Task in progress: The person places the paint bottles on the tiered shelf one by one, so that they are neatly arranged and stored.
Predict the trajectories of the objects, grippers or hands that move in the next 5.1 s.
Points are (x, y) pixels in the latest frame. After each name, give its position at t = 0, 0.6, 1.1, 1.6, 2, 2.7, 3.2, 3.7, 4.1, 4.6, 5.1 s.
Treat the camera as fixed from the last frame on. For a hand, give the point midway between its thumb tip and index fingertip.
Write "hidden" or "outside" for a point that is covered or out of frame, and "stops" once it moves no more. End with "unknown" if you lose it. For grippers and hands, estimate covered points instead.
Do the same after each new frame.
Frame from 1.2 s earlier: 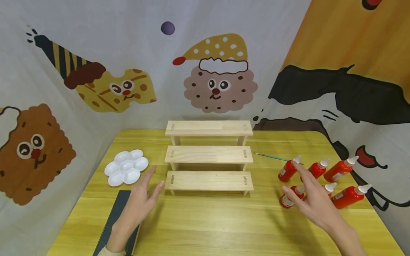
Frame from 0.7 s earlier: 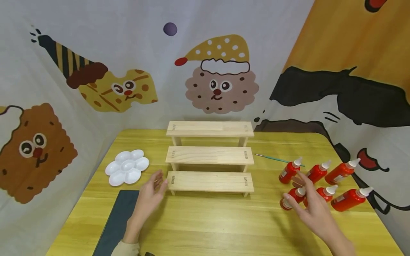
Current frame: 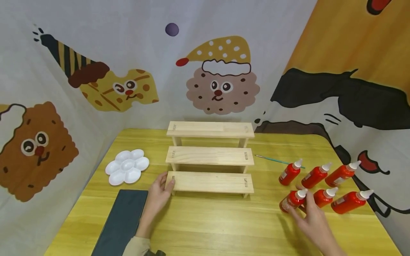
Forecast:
red paint bottle with white nozzle: (293, 200) (293, 201) (292, 194) (283, 176) (271, 160) (234, 134) (210, 123) (191, 113) (184, 114) stops
right hand: (294, 198) (292, 206) (291, 196) (282, 178) (267, 164) (231, 137) (209, 126) (190, 115) (184, 115) (189, 113) (220, 114)

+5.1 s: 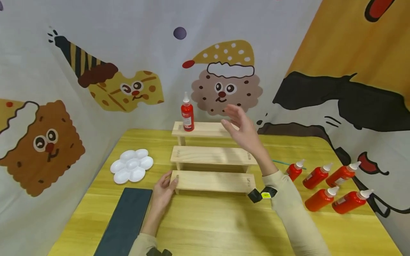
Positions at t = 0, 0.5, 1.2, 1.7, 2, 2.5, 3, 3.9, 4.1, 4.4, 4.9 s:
red paint bottle with white nozzle: (321, 199) (321, 199) (321, 199) (321, 199) (321, 199) (319, 197) (315, 199) (305, 166) (294, 156) (275, 141) (250, 122)
right hand: (225, 114) (259, 123) (313, 149) (332, 172) (333, 184) (323, 197) (314, 201) (300, 169) (289, 160) (270, 146) (246, 126)

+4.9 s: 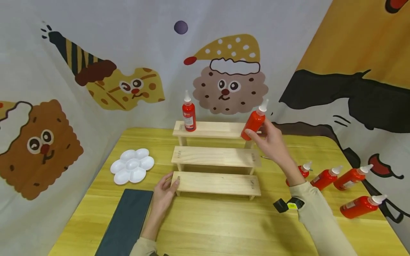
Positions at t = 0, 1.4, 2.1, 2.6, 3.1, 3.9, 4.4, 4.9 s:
red paint bottle with white nozzle: (255, 122) (220, 115) stops
right hand: (250, 126) (220, 116) (247, 110) (276, 113) (312, 117) (366, 149) (388, 173) (385, 194)

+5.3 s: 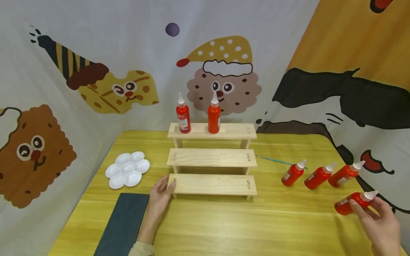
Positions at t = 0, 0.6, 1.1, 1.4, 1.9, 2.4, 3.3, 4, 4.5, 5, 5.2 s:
red paint bottle with white nozzle: (354, 203) (349, 203) (350, 203) (355, 198) (361, 186) (349, 167) (297, 140) (261, 124) (246, 118) (243, 117) (242, 117)
right hand: (368, 201) (353, 204) (352, 204) (359, 201) (364, 186) (344, 167) (293, 142) (259, 128) (247, 121) (244, 120) (243, 121)

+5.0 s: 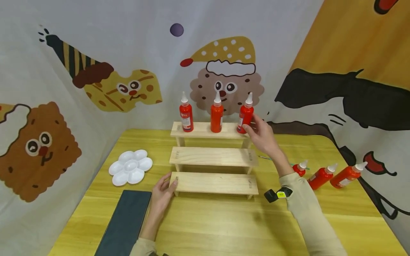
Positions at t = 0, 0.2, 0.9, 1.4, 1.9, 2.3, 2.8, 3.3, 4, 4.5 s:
red paint bottle with white nozzle: (298, 171) (298, 171) (298, 171) (298, 171) (298, 171) (294, 174) (291, 177) (288, 178) (284, 161) (267, 148)
right hand: (246, 120) (246, 121) (274, 122) (304, 137) (302, 155) (296, 166) (291, 176) (288, 180) (281, 165) (263, 152)

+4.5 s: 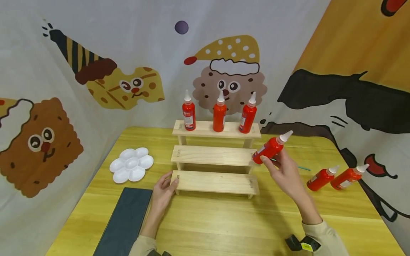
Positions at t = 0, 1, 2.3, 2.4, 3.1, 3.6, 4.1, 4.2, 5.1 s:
red paint bottle with white nozzle: (270, 149) (208, 140) (185, 143) stops
right hand: (265, 152) (205, 144) (185, 147) (186, 147) (217, 143) (261, 143) (310, 145) (317, 145) (337, 163)

